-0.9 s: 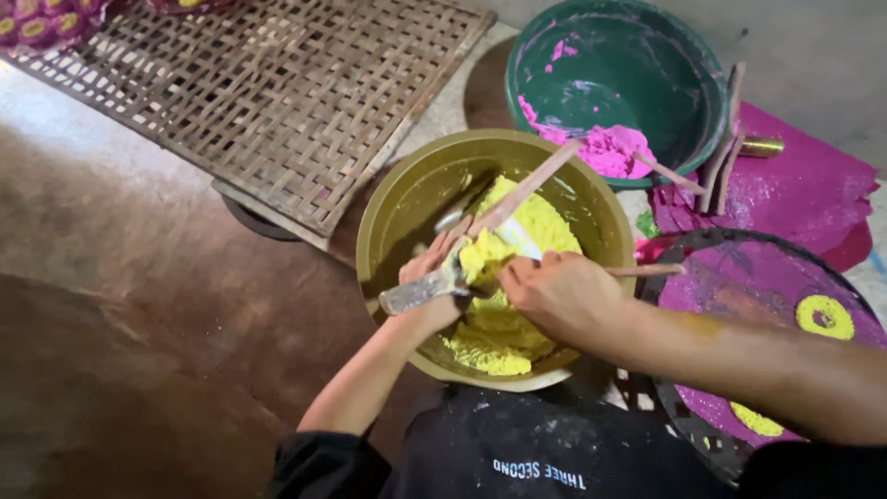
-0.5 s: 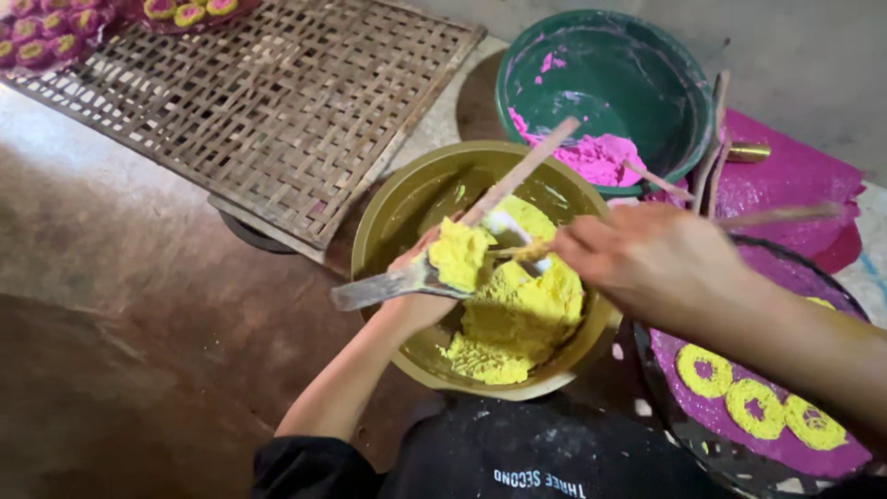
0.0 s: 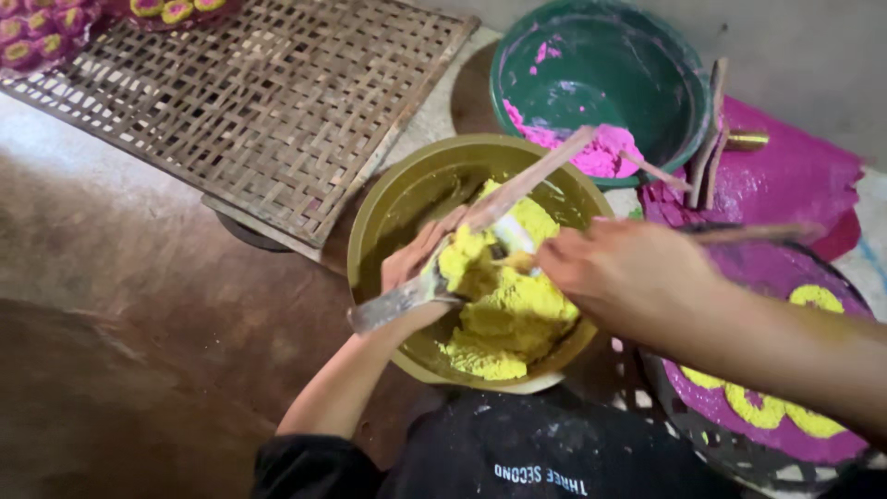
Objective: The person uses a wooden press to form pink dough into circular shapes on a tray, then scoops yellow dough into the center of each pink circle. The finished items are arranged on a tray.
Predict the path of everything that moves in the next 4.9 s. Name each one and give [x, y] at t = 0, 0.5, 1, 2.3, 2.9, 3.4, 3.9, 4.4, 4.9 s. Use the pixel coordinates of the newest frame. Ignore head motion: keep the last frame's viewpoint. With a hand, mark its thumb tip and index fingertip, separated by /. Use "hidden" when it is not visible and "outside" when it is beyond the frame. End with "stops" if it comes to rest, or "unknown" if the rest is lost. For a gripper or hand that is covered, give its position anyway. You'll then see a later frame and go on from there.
wooden dough press with brass tube: [449, 258] [437, 244] [415, 240] [433, 213] [633, 273] [789, 453] [852, 360] [836, 333] [798, 316]
wooden spatula with yellow-coated tip: [651, 243] [647, 231] [648, 256] [522, 266] [536, 287] [546, 303] stops
left hand: [463, 268]/[452, 213] [451, 250]/[423, 185] [433, 237]/[419, 183] [460, 227]/[442, 187] [555, 335]/[584, 306] [774, 456]/[770, 417] outside [733, 236]/[757, 237] [705, 235]/[714, 238]
right hand: [587, 274]/[564, 252] [622, 260]/[604, 249] [589, 272]/[575, 260] [523, 269]/[517, 239] [738, 278]/[711, 175] outside outside/[870, 441] outside/[876, 413] [859, 340]/[855, 399]

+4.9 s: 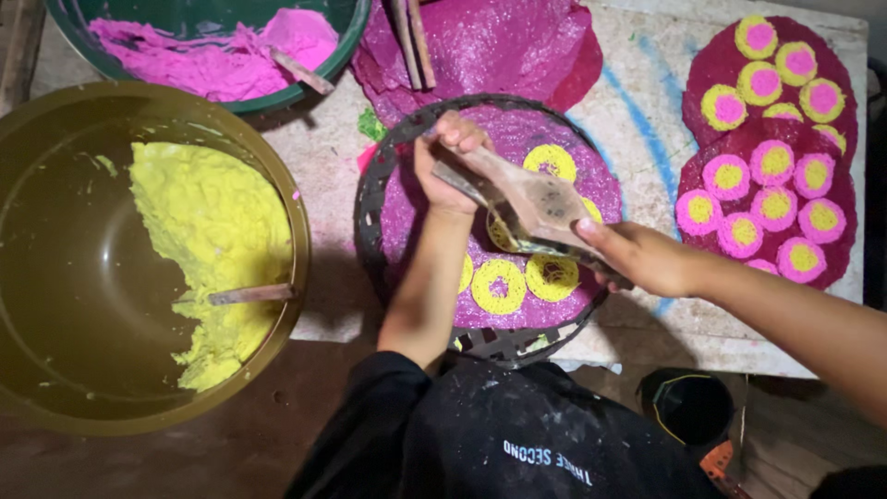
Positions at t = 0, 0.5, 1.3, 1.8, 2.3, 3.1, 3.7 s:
wooden dough press with brass tube: [535, 208] [525, 178] [700, 232] [706, 242] [519, 215] [480, 169] [561, 184]
thin white ring mold: [510, 227] [510, 227] [520, 236] [465, 214] stops
left hand: [431, 131]/[441, 134] [429, 100]/[443, 105] [515, 267]/[524, 182] [468, 242]/[460, 167] [362, 132]/[417, 134] [366, 117]/[381, 131] [447, 157]/[451, 136]
right hand: [584, 224]/[595, 272] [573, 212]/[578, 238] [773, 293]/[677, 268] [772, 313]/[675, 276] [569, 214]/[568, 261] [517, 186]/[547, 178] [622, 204]/[628, 244]

